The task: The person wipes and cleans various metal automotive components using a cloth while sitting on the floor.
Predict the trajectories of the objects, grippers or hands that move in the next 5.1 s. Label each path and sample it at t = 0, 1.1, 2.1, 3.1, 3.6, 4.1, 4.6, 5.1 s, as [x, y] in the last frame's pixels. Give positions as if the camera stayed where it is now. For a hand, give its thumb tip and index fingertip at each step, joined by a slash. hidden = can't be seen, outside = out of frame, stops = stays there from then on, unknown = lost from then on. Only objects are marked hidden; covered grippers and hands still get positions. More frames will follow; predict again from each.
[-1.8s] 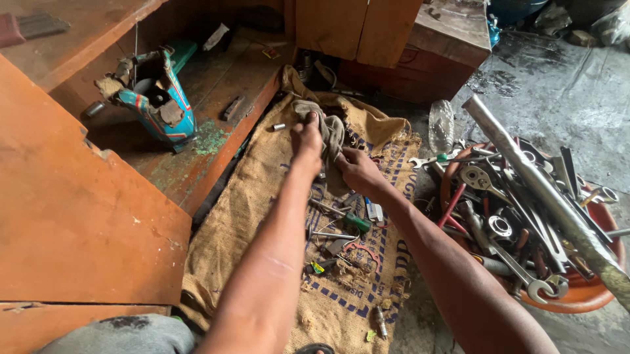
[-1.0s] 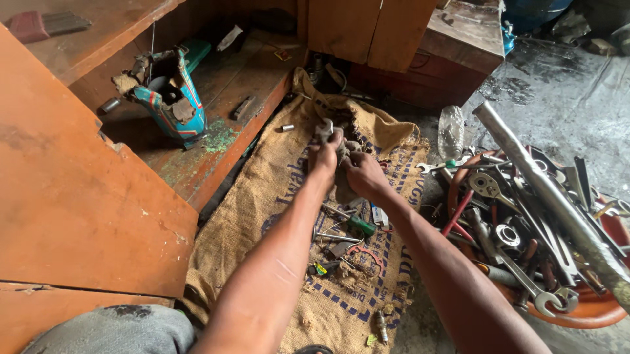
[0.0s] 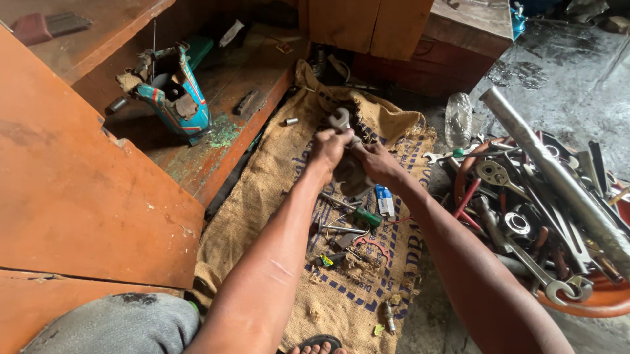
grey-green cloth rag: [351, 172] [354, 168] [356, 170] [339, 170] [352, 176] [393, 159] [372, 167] [371, 171]
silver double open-end wrench: [351, 138] [344, 143] [348, 137] [341, 134] [352, 123] [352, 129] [348, 129] [344, 133]
left hand: [348, 132]/[352, 141] [337, 130]/[347, 141] [346, 129]/[354, 137] [334, 120]/[345, 127] [345, 119]/[358, 123] [341, 110]/[349, 111] [338, 114]/[344, 112] [330, 122]/[335, 122]
right hand: [354, 144]/[348, 162] [358, 155]/[354, 156] [354, 146]/[353, 162] [351, 148]/[348, 163] [352, 128]/[353, 157] [395, 140]/[384, 148] [370, 153]/[372, 162] [378, 152]/[371, 159]

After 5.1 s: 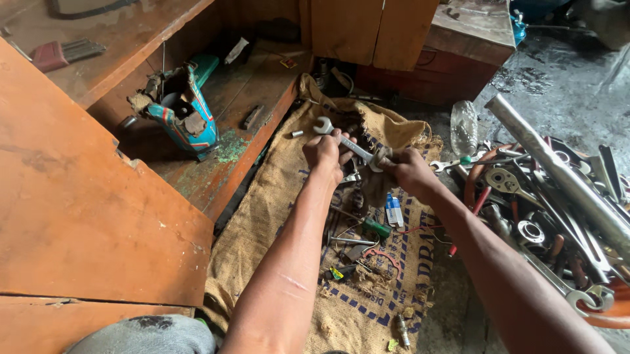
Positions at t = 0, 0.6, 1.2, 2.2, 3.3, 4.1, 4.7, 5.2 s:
grey-green cloth rag: [379, 182] [362, 181] [352, 186] [364, 209] [360, 187] [353, 174] [360, 161] [342, 141]
silver double open-end wrench: [350, 145] [320, 164] [341, 151] [345, 152] [477, 162] [525, 215] stops
left hand: [336, 135]/[341, 134] [313, 141]/[339, 142] [332, 149]/[362, 156] [336, 149]/[359, 144] [356, 156]/[356, 162] [347, 129]/[326, 120] [345, 122]/[355, 126] [328, 139]/[339, 131]
right hand: [385, 163]/[378, 171] [379, 167]/[374, 163] [343, 169]/[348, 163] [342, 172]/[349, 171] [467, 158]/[469, 148] [516, 185]/[512, 174] [511, 198]/[506, 197] [416, 187]/[406, 185]

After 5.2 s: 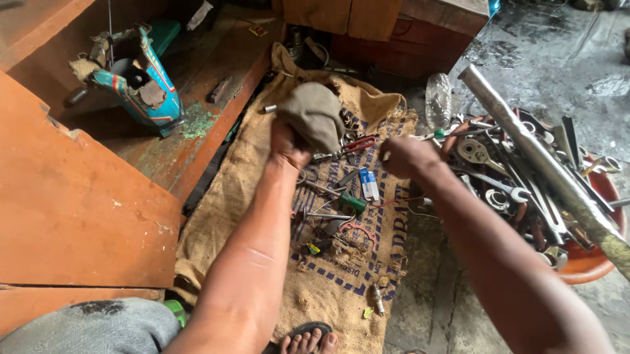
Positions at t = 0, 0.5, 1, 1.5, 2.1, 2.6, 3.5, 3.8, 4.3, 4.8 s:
grey-green cloth rag: [313, 114] [287, 132] [302, 142] [317, 141] [283, 145] [259, 147] [310, 135] [291, 138] [303, 138] [308, 134]
green-handled screwdriver: [342, 198] [340, 196] [396, 130] [319, 140] [308, 164] [378, 121] [319, 150] [318, 153] [317, 156] [320, 141]
left hand: [298, 112]/[310, 104] [270, 123]/[285, 118] [293, 116]/[303, 123] [306, 116]/[320, 127] [241, 123]/[266, 126] [225, 138]/[256, 136] [269, 123]/[301, 119] [277, 127]/[307, 123] [263, 122]/[291, 118] [273, 103]/[299, 105]
right hand: [391, 161]/[381, 159] [356, 200]/[365, 198] [391, 138]/[408, 142] [326, 150]/[327, 148] [317, 171]/[319, 174] [370, 120]/[368, 121] [329, 163]/[339, 158] [336, 165]/[339, 155] [335, 158]/[333, 151] [336, 147]/[342, 161]

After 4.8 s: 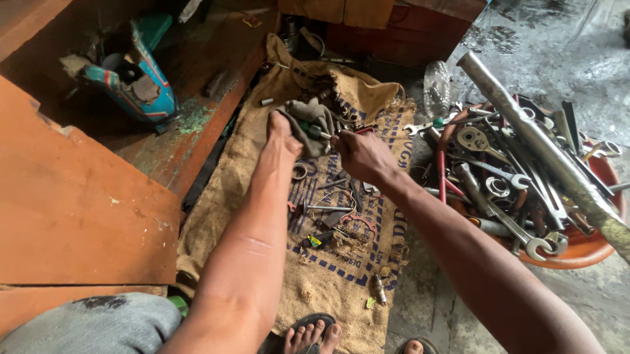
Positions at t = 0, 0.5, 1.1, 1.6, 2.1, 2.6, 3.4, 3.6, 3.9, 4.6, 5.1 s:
grey-green cloth rag: [307, 126] [307, 116] [304, 116] [298, 121] [293, 128] [287, 141] [318, 164] [322, 151] [313, 156] [309, 153] [308, 153]
green-handled screwdriver: [319, 132] [437, 102] [565, 147] [553, 149] stops
metal T-shaped tool with round socket: [324, 207] [324, 207] [324, 207] [324, 207] [324, 207] [324, 207] [332, 156] [330, 156] [325, 155] stops
left hand: [271, 95]/[298, 97] [269, 92]/[295, 89] [275, 95]/[301, 89] [269, 101]/[294, 93] [265, 114]/[289, 106] [262, 124]/[281, 116] [320, 138]/[325, 151] [322, 131]/[325, 140] [309, 133]/[315, 138] stops
right hand: [335, 138]/[341, 152] [461, 116]/[443, 118] [572, 165]/[569, 157] [458, 118]/[447, 105] [363, 162]/[353, 161] [338, 201]/[332, 195] [348, 157]/[338, 156] [336, 160]/[335, 153] [331, 155]/[335, 163] [326, 159]/[333, 169] [324, 162]/[333, 166]

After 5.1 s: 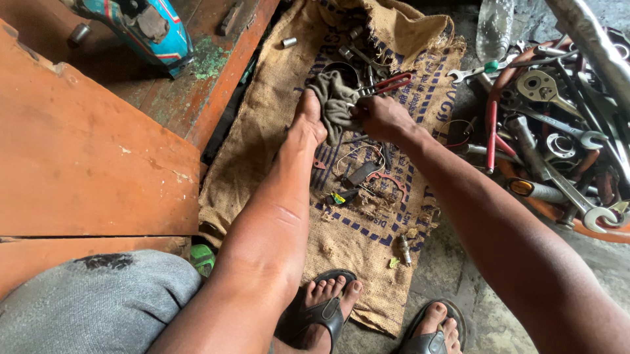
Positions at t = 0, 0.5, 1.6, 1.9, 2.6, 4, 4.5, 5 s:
grey-green cloth rag: [333, 101] [333, 104] [338, 94] [344, 102] [340, 98] [337, 99] [360, 126] [363, 94]
metal T-shaped tool with round socket: [352, 106] [359, 110] [367, 93] [366, 94] [366, 105] [340, 110] [354, 81] [412, 81]
left hand: [332, 78]/[337, 85] [332, 79]/[337, 90] [326, 67]/[335, 83] [329, 66]/[338, 84] [331, 66]/[338, 87] [338, 83]/[343, 93] [362, 105]/[364, 112] [367, 93]/[371, 91]
right hand: [351, 113]/[360, 118] [355, 113]/[360, 115] [361, 93]/[358, 99] [367, 94]/[367, 97] [359, 106]/[365, 112] [331, 119]/[330, 111] [360, 80]/[368, 88] [422, 66]/[402, 72]

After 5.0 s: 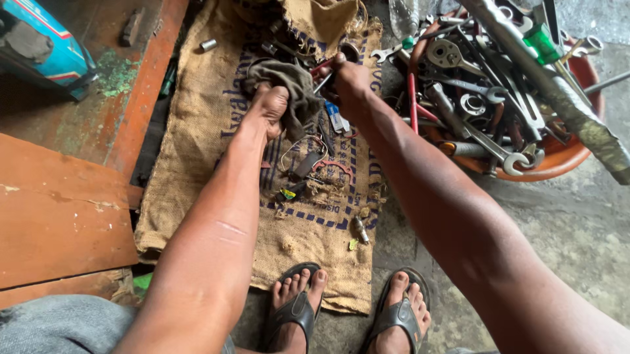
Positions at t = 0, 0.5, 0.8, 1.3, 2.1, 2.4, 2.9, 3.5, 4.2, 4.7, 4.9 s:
grey-green cloth rag: [288, 90] [293, 99] [289, 91] [315, 91] [306, 91] [303, 87] [291, 91] [283, 90] [232, 83] [236, 95] [244, 98]
metal T-shaped tool with round socket: [333, 71] [322, 71] [358, 45] [525, 108] [509, 119] [520, 141] stops
spark plug: [360, 230] [360, 230] [360, 230] [360, 230] [360, 230] [360, 230] [360, 230] [348, 147] hidden hidden hidden
left hand: [292, 89]/[295, 87] [290, 94]/[293, 88] [284, 68]/[292, 69] [305, 67]/[316, 70] [286, 62]/[303, 64] [281, 65]/[294, 65] [269, 63]/[286, 62] [252, 69]/[272, 63] [199, 74]/[216, 61] [203, 86]/[219, 78] [210, 87]/[227, 79]
right hand: [341, 56]/[324, 64] [333, 54]/[322, 60] [349, 50]/[348, 59] [515, 114]/[523, 115] [506, 126]/[504, 115] [486, 94]/[485, 101] [349, 199]/[350, 196] [340, 136]/[344, 137] [314, 116]/[309, 120] [318, 125]/[322, 128] [310, 111]/[317, 112]

